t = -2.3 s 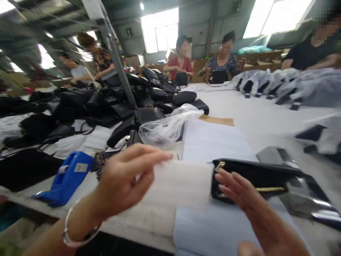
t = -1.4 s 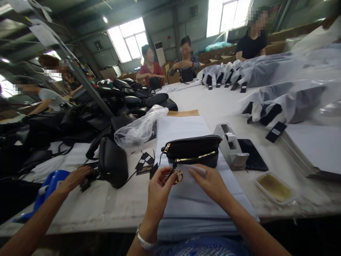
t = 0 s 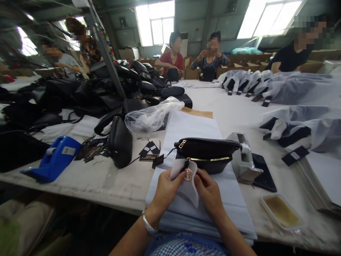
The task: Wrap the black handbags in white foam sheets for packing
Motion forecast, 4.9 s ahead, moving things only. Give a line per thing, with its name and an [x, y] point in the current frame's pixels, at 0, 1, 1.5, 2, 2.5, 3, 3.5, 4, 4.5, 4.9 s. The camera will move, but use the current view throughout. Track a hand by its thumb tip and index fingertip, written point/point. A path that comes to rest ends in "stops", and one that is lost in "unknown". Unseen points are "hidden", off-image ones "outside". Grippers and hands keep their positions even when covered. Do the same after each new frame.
small white foam sheet: [185, 181] [184, 171] [184, 168] [181, 180] [183, 179] [182, 177] [182, 178] [183, 178] [181, 178] [180, 180]
strip of clear tape: hidden hidden hidden hidden hidden [255, 156] [252, 181] [220, 184] [188, 172] [190, 174]
left hand: [187, 172]/[187, 172] [177, 177]/[180, 161] [177, 179]/[179, 161] [184, 178]/[185, 179] [188, 179]/[187, 178] [188, 177]/[186, 177] [187, 178]/[186, 177] [187, 178]/[186, 178] [186, 179]/[185, 178] [185, 179]/[185, 178]
right hand: [194, 175]/[190, 169] [183, 170]/[184, 183] [183, 172]/[185, 183] [187, 170]/[190, 187] [246, 160]/[244, 157] [258, 159]/[258, 159] [255, 179]/[254, 180] [226, 187]/[224, 185] [189, 171]/[190, 178] [191, 175]/[189, 177]

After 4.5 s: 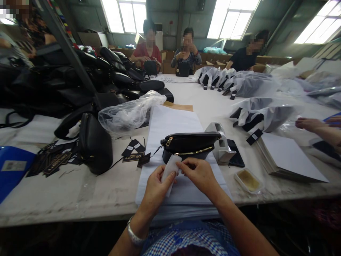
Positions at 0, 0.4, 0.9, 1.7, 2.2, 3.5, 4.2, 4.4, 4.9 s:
strip of clear tape: hidden hidden hidden hidden hidden [228, 146] [230, 155] [227, 159] [228, 161]
left hand: [176, 171]/[175, 171] [176, 171]/[175, 170] [176, 173]/[177, 172] [180, 173]/[180, 175] [181, 173]/[177, 175] [180, 183]/[178, 184] [179, 180]/[177, 180] stops
right hand: [178, 162]/[179, 169] [181, 166]/[178, 169] [181, 166]/[180, 169] [180, 169]/[177, 172] [175, 164]/[172, 163] [230, 151]/[229, 147] [233, 159]/[231, 160] [229, 159]/[229, 161] [229, 161]/[229, 164]

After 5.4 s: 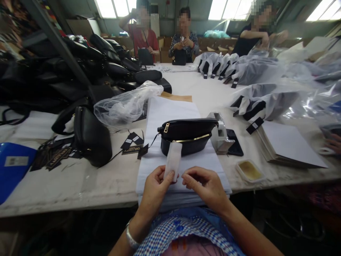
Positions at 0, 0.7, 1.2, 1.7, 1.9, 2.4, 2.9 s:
small white foam sheet: [173, 161] [174, 165] [175, 164] [172, 163] [165, 159] [164, 159] [172, 158]
strip of clear tape: [181, 176] [178, 169] hidden hidden hidden hidden hidden
left hand: [175, 172]/[175, 170] [175, 174]/[174, 168] [176, 172]/[168, 159] [172, 170]/[165, 157] [160, 168]/[159, 156] [153, 153]/[150, 148] [174, 160]/[159, 137]
right hand: [185, 177]/[184, 180] [181, 172]/[172, 164] [181, 165]/[174, 159] [176, 167]/[174, 155] [203, 144]/[201, 135] [204, 134]/[194, 119] [208, 135]/[195, 126]

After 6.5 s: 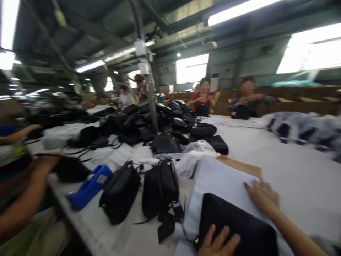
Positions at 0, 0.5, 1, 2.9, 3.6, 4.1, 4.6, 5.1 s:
black handbag with gold zippers: [237, 228] [237, 235] [236, 245] outside [238, 252] [242, 253] [238, 253] [240, 255]
large white wrapping sheet: [232, 196] [229, 195] [227, 194] [245, 232] [237, 242] [240, 240] outside outside

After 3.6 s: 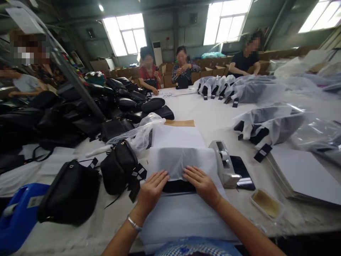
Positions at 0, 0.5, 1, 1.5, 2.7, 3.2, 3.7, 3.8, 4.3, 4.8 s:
large white wrapping sheet: [181, 167] [183, 166] [184, 180] [182, 177] [181, 167] [182, 166] [181, 169] stops
strip of clear tape: hidden hidden hidden hidden hidden hidden hidden [229, 163] [233, 174] [241, 179]
left hand: [161, 182]/[170, 177] [182, 184]/[184, 172] [179, 190]/[182, 179] [180, 189]/[181, 178] [173, 173]/[172, 173] [177, 167]/[181, 158] [180, 178]/[187, 170] stops
right hand: [192, 179]/[182, 175] [197, 183]/[186, 181] [197, 226]/[196, 219] [195, 208]/[196, 211] [193, 169]/[192, 171] [190, 165]/[193, 167] [223, 162]/[223, 157] [233, 166]/[235, 163] [242, 171]/[239, 171] [237, 182]/[236, 185]

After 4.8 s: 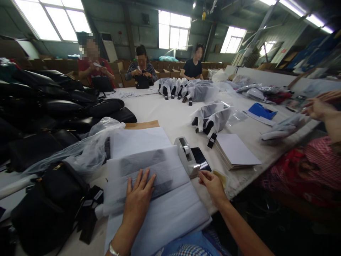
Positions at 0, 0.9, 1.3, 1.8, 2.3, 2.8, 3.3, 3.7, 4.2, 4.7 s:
black handbag with gold zippers: [145, 176] [146, 176] [146, 176] [145, 176] [145, 176] [144, 177] [145, 178] [144, 174] [144, 167] [145, 168]
large white wrapping sheet: [146, 176] [148, 175] [147, 175] [146, 177] [147, 176] [145, 177] [144, 178] [143, 173] [145, 166] [147, 167]
strip of clear tape: [200, 169] [152, 160] [157, 158] [157, 158] [157, 158] [157, 158] hidden hidden hidden hidden
strip of clear tape: hidden hidden hidden [191, 159] [196, 174] [193, 172] [123, 172] [117, 171] hidden hidden
left hand: [150, 186]/[155, 175] [149, 186]/[155, 174] [149, 186]/[155, 175] [149, 187]/[155, 175] [150, 187]/[155, 175] [144, 182]/[148, 168] [122, 178]/[121, 162] [119, 177]/[112, 167] [121, 176]/[118, 164] [138, 166]/[140, 153]
right hand: [198, 172]/[198, 174] [157, 166]/[159, 163] [182, 146]/[182, 143] [194, 159]/[193, 160] [198, 174]/[196, 176] [198, 177]/[193, 174] [136, 176]/[117, 169] [131, 177]/[110, 167] [134, 167]/[127, 148] [155, 179]/[146, 175]

